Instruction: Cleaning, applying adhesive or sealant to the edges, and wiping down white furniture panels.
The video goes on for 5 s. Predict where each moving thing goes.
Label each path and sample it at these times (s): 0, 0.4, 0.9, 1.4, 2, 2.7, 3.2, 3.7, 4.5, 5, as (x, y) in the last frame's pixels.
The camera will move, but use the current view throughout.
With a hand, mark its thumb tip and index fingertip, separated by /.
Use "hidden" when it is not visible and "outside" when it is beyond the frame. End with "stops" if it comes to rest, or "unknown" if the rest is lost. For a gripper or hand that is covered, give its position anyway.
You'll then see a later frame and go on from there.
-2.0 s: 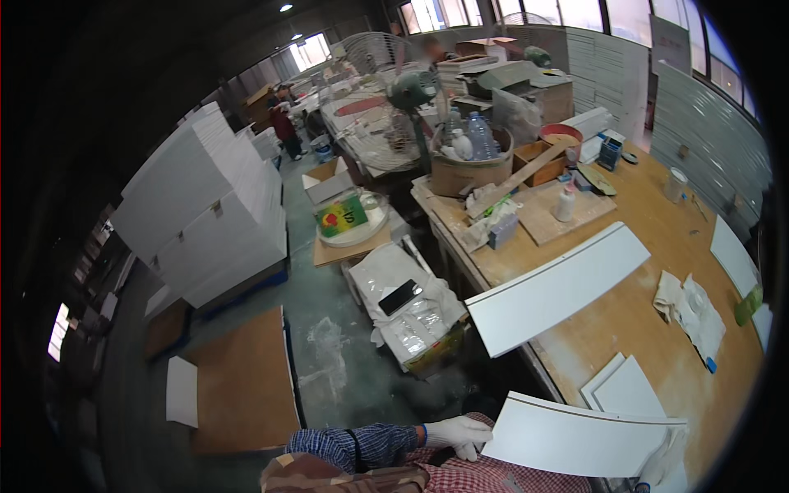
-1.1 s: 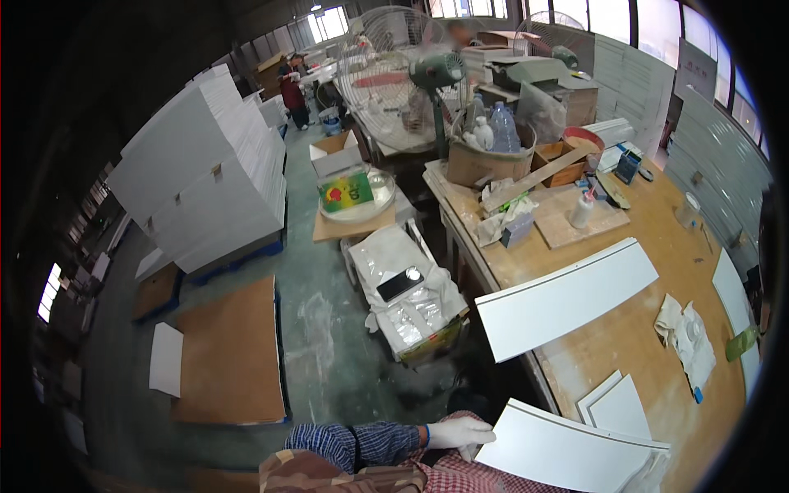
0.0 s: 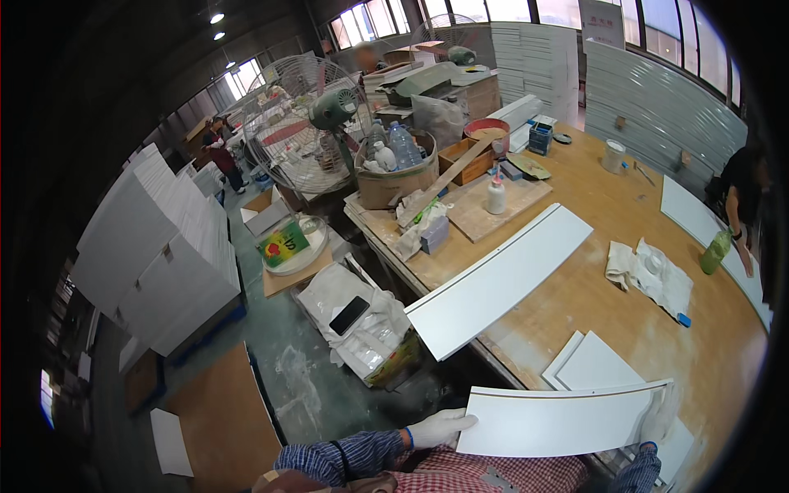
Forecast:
white grooved furniture panel: (562, 422) (574, 415) (576, 415) (575, 415) (564, 414) (584, 413) (594, 411) (583, 394) (580, 389) (583, 398)
cream wiping cloth: (657, 413) (666, 410) (673, 412) (674, 412) (647, 408) (508, 444) (562, 385) (515, 435) (626, 415) (670, 426)
left hand: (474, 417)/(484, 418) (495, 410)/(504, 409) (496, 429)/(502, 436) (505, 401)/(511, 389) (498, 390)/(518, 410) (478, 378)/(517, 398) (490, 379)/(521, 400) (465, 361)/(503, 376) (482, 379)/(486, 391) (468, 385)/(472, 400)
right hand: (659, 395)/(672, 385) (668, 391)/(677, 382) (670, 390)/(680, 379) (671, 391)/(680, 383) (642, 390)/(651, 379) (493, 455)/(488, 440) (537, 387)/(546, 372) (485, 449)/(491, 431) (610, 401)/(624, 392) (661, 400)/(674, 393)

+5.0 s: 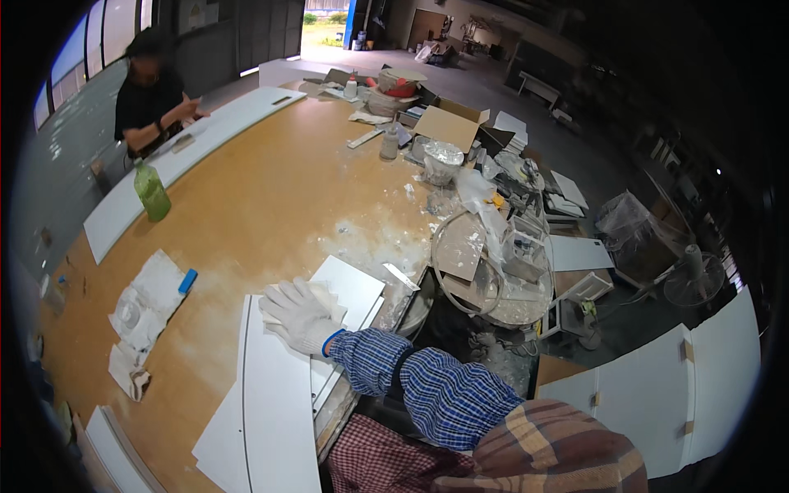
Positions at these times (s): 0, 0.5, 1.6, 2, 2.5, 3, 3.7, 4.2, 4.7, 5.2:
white grooved furniture panel: (279, 404) (293, 443) (283, 452) (271, 459) (280, 456) (281, 463) (275, 455) (281, 449) (271, 426) (267, 417)
cream wiping cloth: (308, 306) (319, 292) (301, 274) (291, 294) (286, 288) (266, 358) outside outside (270, 337) (264, 473)
right hand: (273, 329)/(267, 307) (298, 298)/(291, 279) (263, 278)/(257, 260) (271, 298)/(261, 279) (267, 292)/(261, 271) (249, 368)/(233, 350) outside outside (254, 362)/(248, 346) outside/(255, 486)

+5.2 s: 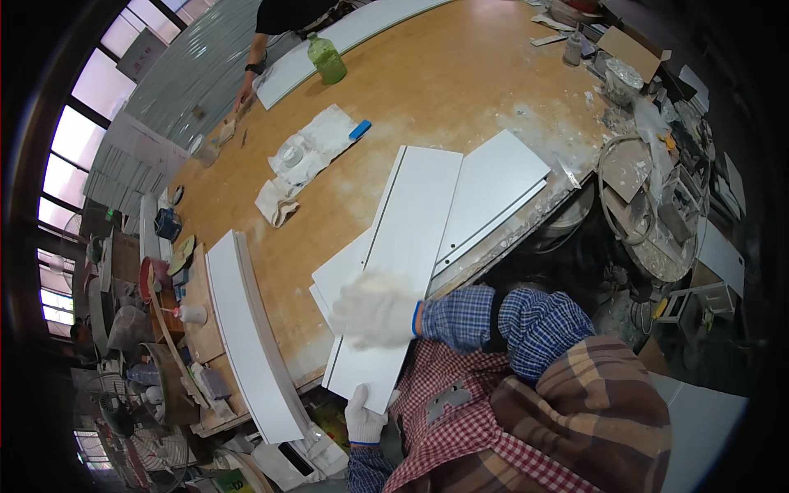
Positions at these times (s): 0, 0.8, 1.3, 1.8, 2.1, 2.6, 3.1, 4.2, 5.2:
white grooved furniture panel: (399, 261) (405, 269) (393, 292) (261, 338) (251, 344) (256, 338) (248, 347) stops
white grooved furniture panel: (475, 203) (475, 203) (475, 203) (475, 203) (475, 203) (475, 203) (428, 229) (420, 251) (417, 260)
cream wiping cloth: (370, 306) (359, 345) (486, 327) (475, 319) (463, 330) (466, 326) (505, 260) (525, 152) (487, 170)
left hand: (361, 388)/(368, 374) (332, 394)/(361, 361) (371, 375)/(377, 353) (288, 434)/(288, 414) (274, 427)/(271, 412) (277, 435)/(296, 434) (338, 328)/(329, 325) (341, 340)/(337, 340) (338, 343)/(336, 344)
right hand: (359, 329)/(354, 315) (355, 387)/(332, 375) (484, 286)/(460, 303) (475, 304)/(452, 290) (462, 314)/(440, 300) (462, 297)/(443, 298) (515, 224)/(500, 219) (526, 140)/(524, 134) (465, 168)/(468, 160)

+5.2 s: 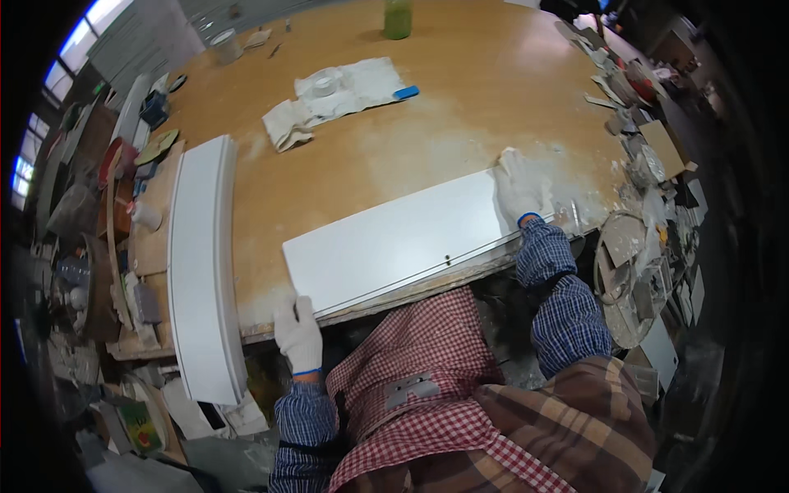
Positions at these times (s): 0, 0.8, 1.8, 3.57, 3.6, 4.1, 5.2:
white grooved furniture panel: (407, 242) (411, 222) stops
cream wiping cloth: (512, 185) (438, 222) (394, 232) hidden hidden hidden hidden
left hand: (301, 301)/(297, 301) (315, 315)/(304, 306) (296, 319)/(280, 304) (343, 291)/(308, 277) (343, 291)/(308, 275) (337, 295)/(320, 279) (332, 300)/(319, 288)
right hand: (493, 174)/(498, 169) (433, 223)/(433, 205) (383, 257)/(382, 207) (527, 165)/(527, 147) (528, 164)/(528, 147) (524, 164)/(525, 147) (512, 163)/(513, 143)

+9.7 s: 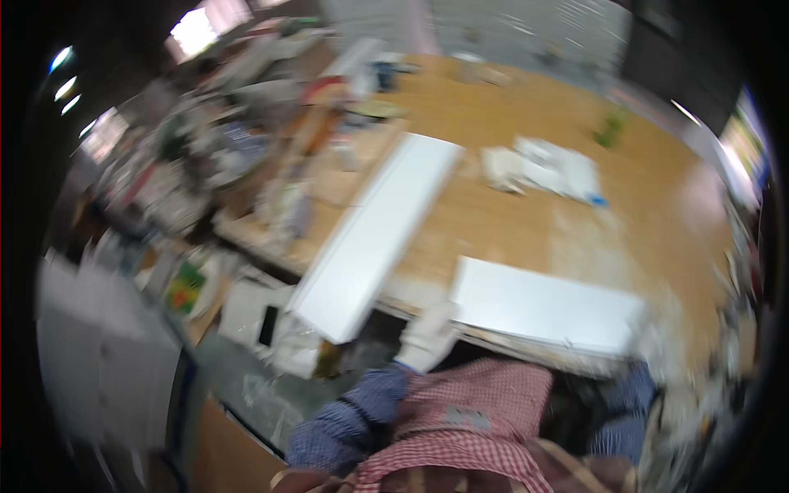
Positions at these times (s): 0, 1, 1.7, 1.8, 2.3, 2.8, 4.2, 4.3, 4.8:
cream wiping cloth: (653, 335) (575, 246) stops
small blue scraper: (597, 201) (597, 201) (596, 202) (595, 180) (549, 149) (548, 157) (553, 156) (550, 157) (543, 160)
left hand: (459, 328)/(453, 316) (556, 340)/(562, 308) (561, 342)/(566, 313) (557, 344)/(564, 314) (560, 348)/(567, 320) (563, 355)/(570, 326) (560, 352)/(567, 327) (561, 351)/(566, 327) (567, 342)/(575, 317)
right hand: (650, 323)/(659, 305) (599, 214)/(606, 213) (600, 198)/(607, 197) (599, 176)/(605, 174) (550, 153)/(548, 145) (547, 159)/(545, 152) (555, 150)/(558, 145) (555, 149)/(559, 147) (549, 153)/(541, 149)

